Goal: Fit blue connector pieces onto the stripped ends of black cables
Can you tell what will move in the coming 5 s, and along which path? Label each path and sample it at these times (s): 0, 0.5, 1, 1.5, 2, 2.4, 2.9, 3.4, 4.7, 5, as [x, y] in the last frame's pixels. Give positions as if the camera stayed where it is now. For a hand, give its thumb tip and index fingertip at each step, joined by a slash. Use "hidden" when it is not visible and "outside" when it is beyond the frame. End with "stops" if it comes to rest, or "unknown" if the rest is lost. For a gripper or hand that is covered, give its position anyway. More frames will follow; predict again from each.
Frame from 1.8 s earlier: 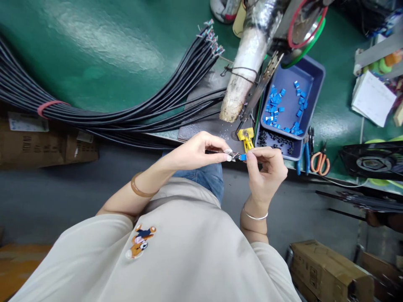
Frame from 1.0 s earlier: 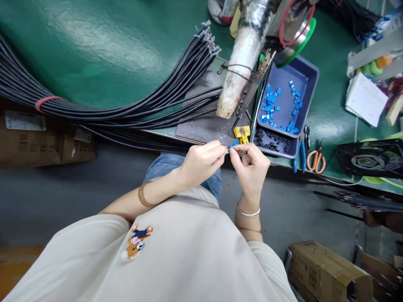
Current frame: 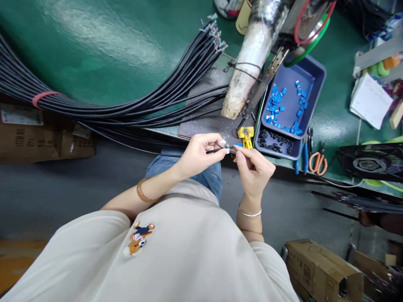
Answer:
black cable with stripped end: [170, 155] [174, 151] [167, 154] [171, 152] [177, 146] [178, 142] stops
small blue connector: [238, 147] [238, 146] [240, 156] [235, 147] [237, 136] [239, 132] stops
left hand: [230, 153]/[222, 154] [227, 153]/[225, 160] [233, 158]/[229, 162] [230, 144]/[226, 148] [231, 136]/[228, 141] [232, 132]/[230, 137] [231, 133]/[230, 139] stops
right hand: [236, 154]/[232, 146] [235, 152]/[235, 158] [252, 148]/[249, 148] [240, 146]/[238, 149] [238, 148]/[237, 147] [239, 144]/[240, 146] [237, 147]/[239, 148] [238, 144]/[238, 146] [238, 142]/[239, 144] [238, 142]/[239, 141]

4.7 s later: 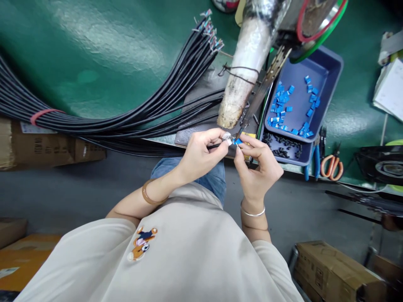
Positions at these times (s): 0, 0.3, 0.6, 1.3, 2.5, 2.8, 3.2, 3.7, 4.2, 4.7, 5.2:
black cable with stripped end: [173, 154] [172, 152] [172, 155] [169, 160] [156, 154] hidden hidden hidden hidden hidden hidden
black cable with stripped end: hidden hidden hidden hidden hidden [152, 130] [155, 160] [157, 165] [163, 164] [163, 164] [166, 159]
tiny black plastic piece: hidden hidden hidden hidden hidden hidden hidden [246, 155] [233, 154] [233, 158] [239, 166]
thin silver solder wire: hidden hidden hidden hidden [299, 132] [291, 102] [293, 102] [255, 122] [260, 117] [258, 120] [253, 126]
left hand: [230, 143]/[228, 148] [231, 145]/[230, 147] [229, 148]/[229, 147] [226, 148]/[233, 144] [214, 152]/[213, 152] [207, 122]/[210, 120] [230, 194]/[236, 196] [232, 160]/[222, 161] [236, 164]/[226, 164] [232, 167]/[223, 171] [235, 169]/[237, 168]
right hand: [237, 152]/[239, 154] [237, 152]/[238, 152] [238, 151]/[239, 152] [237, 149]/[237, 151] [326, 183]/[313, 178] [275, 143]/[274, 141] [273, 143]/[275, 141] [247, 158]/[247, 156] [234, 156]/[234, 155] [235, 159]/[233, 159] [243, 162]/[241, 164]

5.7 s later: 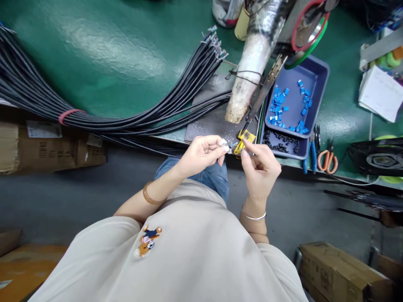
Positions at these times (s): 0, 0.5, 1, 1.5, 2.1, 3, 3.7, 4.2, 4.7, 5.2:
black cable with stripped end: [170, 154] [176, 154] [177, 156] [178, 155] [177, 154] [180, 154] [177, 154] [172, 156] [175, 154] [176, 154]
tiny black plastic piece: [230, 145] [234, 150] [235, 150] [236, 153] [234, 148] [238, 150] [235, 151] [233, 148] [233, 149] [235, 151]
left hand: [235, 151]/[223, 153] [235, 154]/[229, 153] [236, 155]/[231, 145] [234, 157]/[235, 158] [235, 152]/[230, 155] [237, 154]/[237, 156] [235, 161]/[233, 151] [234, 152]/[231, 154] [234, 154]/[230, 153] [235, 155]/[231, 154]
right hand: [244, 152]/[243, 141] [241, 152]/[238, 146] [239, 152]/[239, 152] [240, 155]/[241, 158] [245, 155]/[243, 150] [242, 149]/[240, 150] [238, 155]/[240, 158] [246, 152]/[243, 150] [242, 151]/[240, 149] [239, 152]/[240, 152]

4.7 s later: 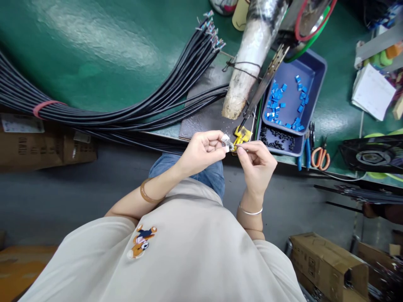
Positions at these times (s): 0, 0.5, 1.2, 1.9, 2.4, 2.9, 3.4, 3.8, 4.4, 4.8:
black cable with stripped end: [169, 152] [170, 151] [172, 152] [172, 152] [173, 151] [149, 151] [150, 159] [166, 155] [176, 152] [176, 149]
small blue connector: hidden hidden hidden hidden hidden hidden hidden [278, 127] [241, 140] [238, 137]
thin silver solder wire: hidden hidden hidden hidden hidden [297, 99] [289, 89] hidden hidden hidden
left hand: [231, 152]/[227, 150] [232, 153]/[228, 152] [231, 152]/[226, 152] [233, 150]/[226, 149] [230, 155]/[227, 156] [219, 180]/[213, 175] [220, 141]/[215, 139] [232, 144]/[226, 147] [237, 144]/[233, 147] [237, 141]/[232, 145]
right hand: [239, 148]/[237, 146] [236, 149]/[237, 149] [233, 150]/[234, 153] [243, 150]/[237, 146] [246, 151]/[246, 154] [288, 138]/[294, 141] [280, 107]/[283, 111] [279, 131]/[282, 131] [245, 148]/[247, 148] [239, 147]/[240, 148]

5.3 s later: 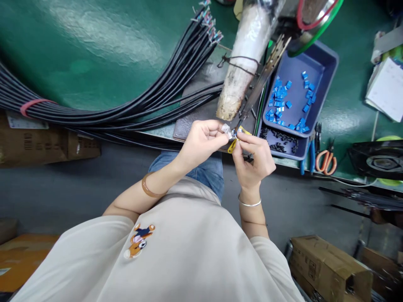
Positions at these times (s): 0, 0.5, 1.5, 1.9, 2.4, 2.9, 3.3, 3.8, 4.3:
left hand: [235, 137]/[227, 142] [232, 137]/[227, 141] [230, 140]/[227, 144] [230, 137]/[223, 143] [227, 139]/[224, 142] [229, 138]/[223, 144] [229, 138]/[222, 143] [228, 140]/[221, 143] [228, 144]/[221, 147]

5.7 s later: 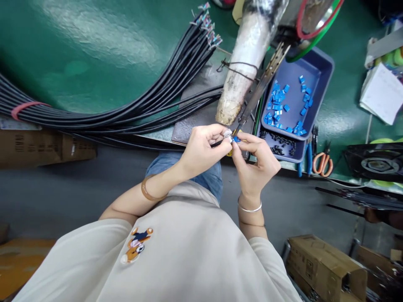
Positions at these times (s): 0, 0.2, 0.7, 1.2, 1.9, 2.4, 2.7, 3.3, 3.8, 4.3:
black cable with stripped end: [169, 149] [169, 148] [168, 151] [164, 152] [169, 149] [169, 150] [167, 150] [163, 153] [170, 158] [154, 165]
small blue connector: [236, 139] [236, 140] [234, 145] [234, 145] [236, 140] [236, 141] [236, 140] [234, 164] [233, 160] [231, 156]
left hand: [229, 143]/[226, 147] [229, 142]/[226, 147] [230, 147]/[226, 152] [227, 147]/[223, 153] [229, 141]/[225, 148] [228, 142]/[222, 149] [229, 141]/[223, 149] [229, 167]/[229, 164] [213, 184]/[219, 197] [226, 163]/[221, 164]
right hand: [236, 146]/[235, 149] [236, 148]/[236, 151] [237, 150]/[236, 154] [277, 160]/[288, 152] [235, 150]/[237, 150] [235, 151]/[236, 153] [236, 149]/[235, 149] [254, 158]/[254, 159] [278, 161]/[272, 160] [233, 152]/[233, 156]

